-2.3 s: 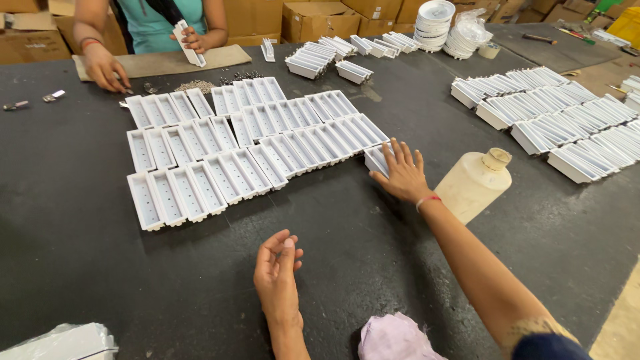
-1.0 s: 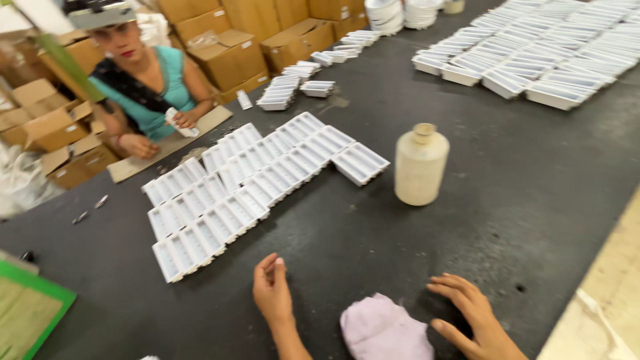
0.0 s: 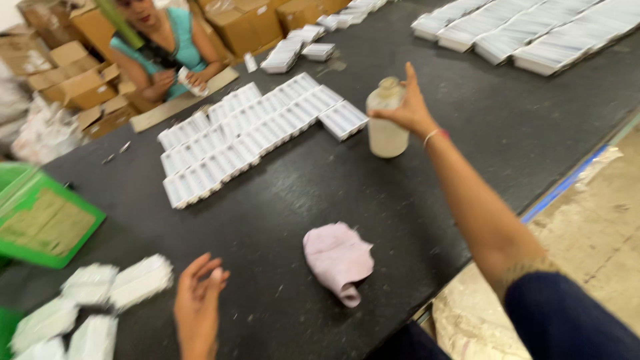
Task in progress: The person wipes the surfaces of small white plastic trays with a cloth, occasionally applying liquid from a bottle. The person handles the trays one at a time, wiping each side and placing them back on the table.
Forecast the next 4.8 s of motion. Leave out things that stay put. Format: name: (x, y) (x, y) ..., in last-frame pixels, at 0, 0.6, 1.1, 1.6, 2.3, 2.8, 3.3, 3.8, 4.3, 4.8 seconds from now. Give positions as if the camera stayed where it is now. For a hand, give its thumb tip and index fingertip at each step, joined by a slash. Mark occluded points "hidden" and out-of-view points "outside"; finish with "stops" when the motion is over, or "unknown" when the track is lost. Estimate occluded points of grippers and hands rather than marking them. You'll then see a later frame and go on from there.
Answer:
translucent off-white plastic bottle: (388, 120) (333, 169) stops
pale pink cloth: (338, 258) (338, 258) (308, 237) (292, 241) (319, 214) (307, 221) (280, 213) (288, 231) (288, 221) (301, 244)
left hand: (217, 273)/(206, 258) (295, 248)/(284, 241) (248, 230)/(253, 236) (219, 238)/(227, 228) (265, 243)/(236, 215) (247, 238)/(235, 229) (211, 246)/(247, 226) (239, 239)/(256, 229) (230, 242)/(243, 225) (245, 244)/(254, 239)
right hand: (371, 115)/(411, 62) (345, 164)/(372, 110) (314, 211)/(312, 198) (285, 252)/(286, 251) (306, 193)/(318, 165) (289, 219)/(287, 210) (244, 233)/(240, 217) (262, 234)/(260, 213) (279, 225)/(288, 222) (294, 256)/(303, 243)

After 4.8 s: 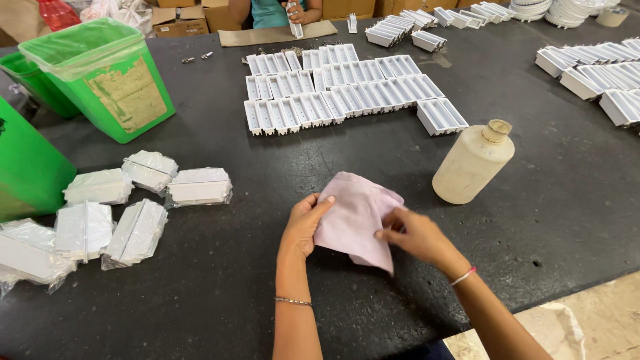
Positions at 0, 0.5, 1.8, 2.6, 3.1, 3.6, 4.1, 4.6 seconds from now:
translucent off-white plastic bottle: (473, 163) (473, 163) (473, 163) (472, 161) (457, 173) (552, 140) (482, 131) (461, 141)
pale pink cloth: (356, 220) (350, 218) (473, 156) (491, 139) (472, 154) (553, 193) (524, 134) (467, 127)
left hand: (333, 197)/(335, 196) (332, 194)/(343, 192) (414, 229)/(433, 219) (337, 182)/(373, 181) (287, 184)/(315, 179) (287, 183)/(313, 179) (287, 183)/(312, 179) (311, 171)/(331, 172)
right hand: (379, 230)/(387, 221) (371, 196)/(355, 199) (479, 160)/(477, 139) (480, 126)/(479, 109) (455, 128)/(469, 129) (564, 138)/(542, 146) (520, 89)/(526, 97) (467, 101)/(447, 113)

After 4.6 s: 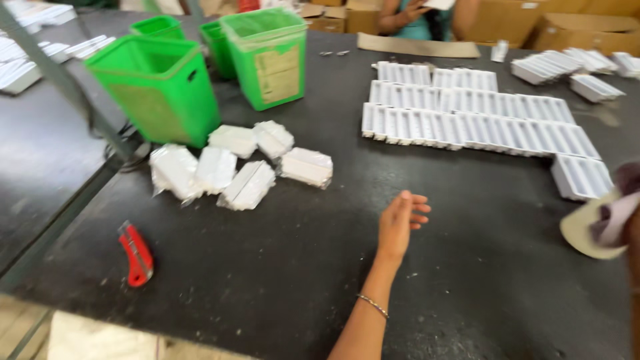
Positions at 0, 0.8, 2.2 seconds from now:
translucent off-white plastic bottle: (598, 222) outside outside
pale pink cloth: (618, 210) (597, 258) outside
plastic-wrapped pack of white pieces: (306, 167) (306, 167) (434, 227)
left hand: (403, 193)/(422, 201) (361, 167)/(339, 159) (446, 214)/(419, 197)
right hand: (628, 179)/(591, 184) (585, 229)/(595, 227) (475, 234)/(472, 221)

